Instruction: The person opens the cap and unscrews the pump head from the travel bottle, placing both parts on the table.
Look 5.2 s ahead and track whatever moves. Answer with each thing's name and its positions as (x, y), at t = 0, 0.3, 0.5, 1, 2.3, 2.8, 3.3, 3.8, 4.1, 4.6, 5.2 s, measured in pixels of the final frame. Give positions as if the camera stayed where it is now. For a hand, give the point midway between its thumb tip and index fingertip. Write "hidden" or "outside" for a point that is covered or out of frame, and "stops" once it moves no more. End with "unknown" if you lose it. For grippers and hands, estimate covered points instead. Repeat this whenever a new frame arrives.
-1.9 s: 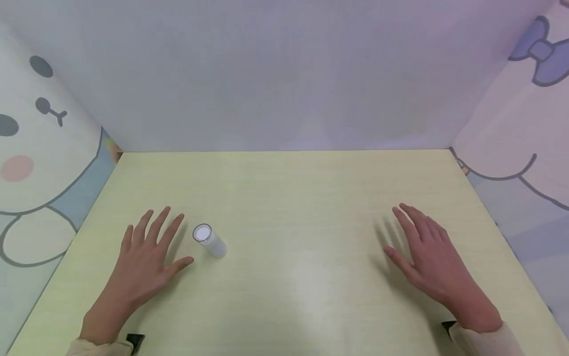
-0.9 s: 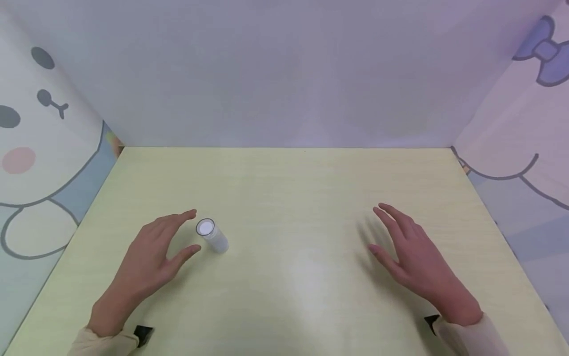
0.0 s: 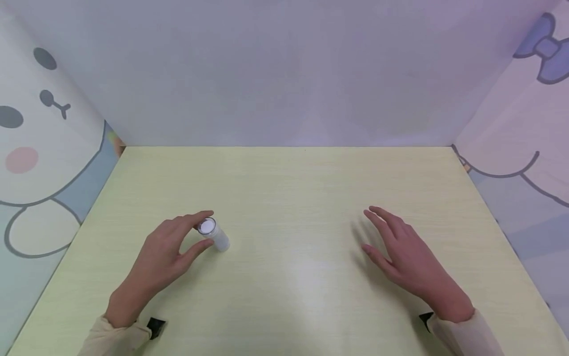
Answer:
clear travel bottle body: (220, 240) (220, 240) (220, 240) (222, 239) (281, 238) (302, 248) (307, 246) stops
clear plastic cap: (208, 228) (208, 228) (209, 228) (213, 228) (255, 243) (270, 255) (273, 253) (276, 245) stops
white pump head: (209, 229) (209, 229) (210, 229) (213, 229) (261, 242) (277, 253) (280, 251) (281, 244) stops
left hand: (207, 232) (207, 232) (209, 232) (213, 233) (258, 248) (273, 263) (275, 261) (282, 251) (288, 250) stops
right hand: (368, 232) (366, 232) (364, 233) (356, 233) (302, 245) (297, 252) (301, 254) (303, 248) stops

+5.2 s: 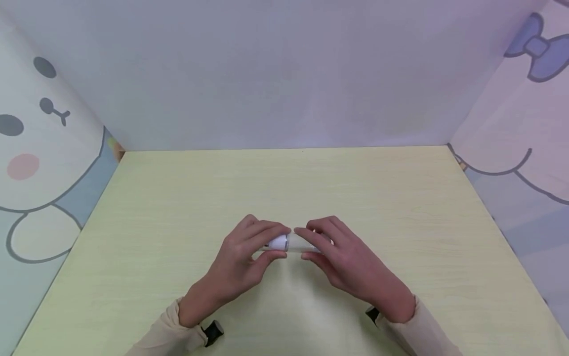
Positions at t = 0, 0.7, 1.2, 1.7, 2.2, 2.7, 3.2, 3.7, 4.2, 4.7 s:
clear travel bottle body: (305, 243) (311, 244) (314, 245) (318, 246) (319, 244) (320, 244) (320, 244) (320, 245) (320, 245) (317, 249)
clear plastic cap: (274, 243) (274, 244) (265, 244) (259, 242) (258, 239) hidden hidden hidden hidden (227, 233)
white pump head: (277, 242) (282, 243) (285, 242) (292, 239) (295, 238) (296, 237) (295, 238) (295, 239) (294, 239) (292, 243)
left hand: (288, 248) (286, 250) (280, 249) (272, 245) (262, 243) (247, 239) (235, 239) (228, 242) (227, 241) (244, 235)
right hand: (300, 246) (303, 248) (304, 249) (308, 249) (310, 248) (311, 247) (310, 248) (311, 248) (311, 250) (307, 253)

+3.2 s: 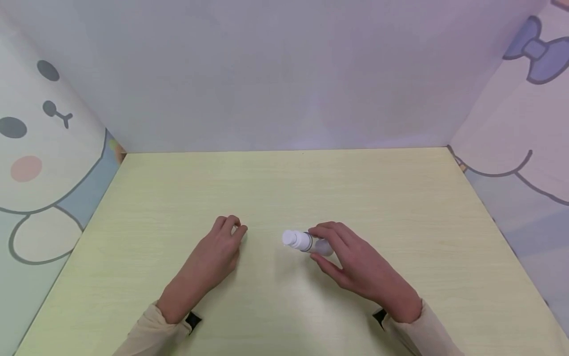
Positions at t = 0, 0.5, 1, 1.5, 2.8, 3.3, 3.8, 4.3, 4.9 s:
clear travel bottle body: (321, 245) (321, 246) (321, 246) (318, 250) (308, 265) (312, 264) (312, 261) (310, 258) (310, 266)
white pump head: (296, 239) (296, 240) (295, 240) (293, 244) (284, 265) (286, 264) (287, 261) (286, 259) (285, 265)
left hand: (236, 241) (229, 243) (228, 243) (245, 236) (284, 270) (286, 266) (288, 267) (288, 264) (289, 272)
right hand: (311, 249) (312, 250) (312, 251) (308, 254) (296, 268) (295, 267) (296, 264) (296, 260) (293, 272)

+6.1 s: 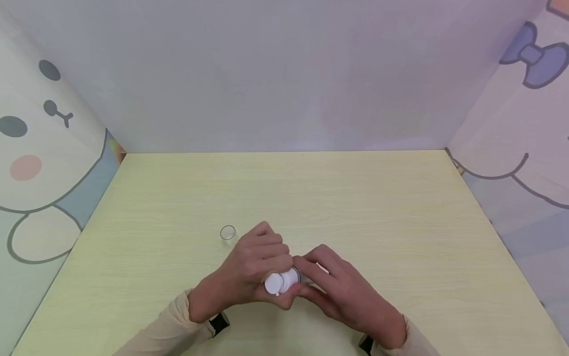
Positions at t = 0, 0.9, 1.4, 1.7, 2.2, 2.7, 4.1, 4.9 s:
clear travel bottle body: (306, 274) (320, 263) (320, 263) (317, 266) stops
white pump head: (281, 282) (297, 263) (298, 265) (293, 269) (290, 270) (295, 264) (292, 272) (287, 270)
left hand: (289, 280) (300, 274) (300, 267) (297, 274) (292, 280) (302, 274) (298, 277) (291, 275)
right hand: (291, 282) (305, 264) (304, 265) (303, 270) (300, 273) (302, 268) (298, 272) (299, 272)

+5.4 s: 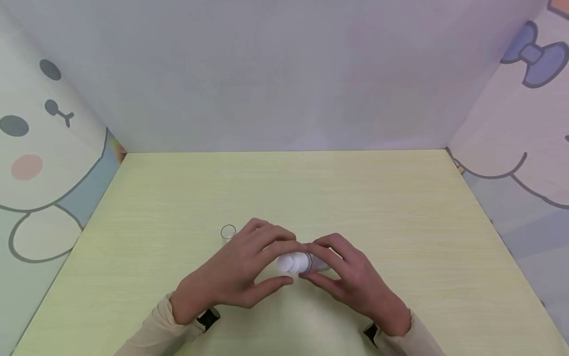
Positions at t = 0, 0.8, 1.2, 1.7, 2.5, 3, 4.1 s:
white pump head: (293, 263) (289, 266) (291, 260) (290, 266) (294, 261) (295, 263) (281, 248)
left hand: (299, 268) (292, 277) (296, 261) (296, 274) (293, 261) (298, 271) (286, 253)

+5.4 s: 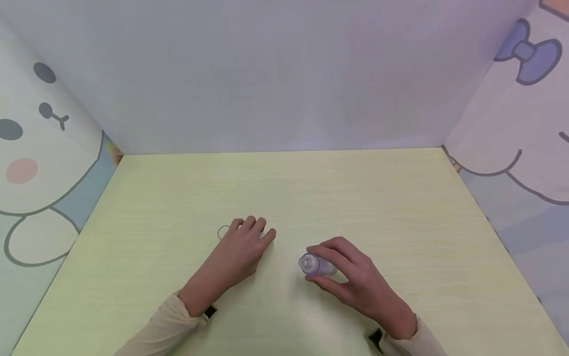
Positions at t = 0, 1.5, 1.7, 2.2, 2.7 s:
clear travel bottle body: (318, 265) (317, 263) (315, 260) (299, 243) (290, 230)
left hand: (263, 243) (258, 243) (253, 243) (229, 247) (209, 252)
right hand: (309, 270) (309, 267) (307, 264) (294, 248) (285, 239)

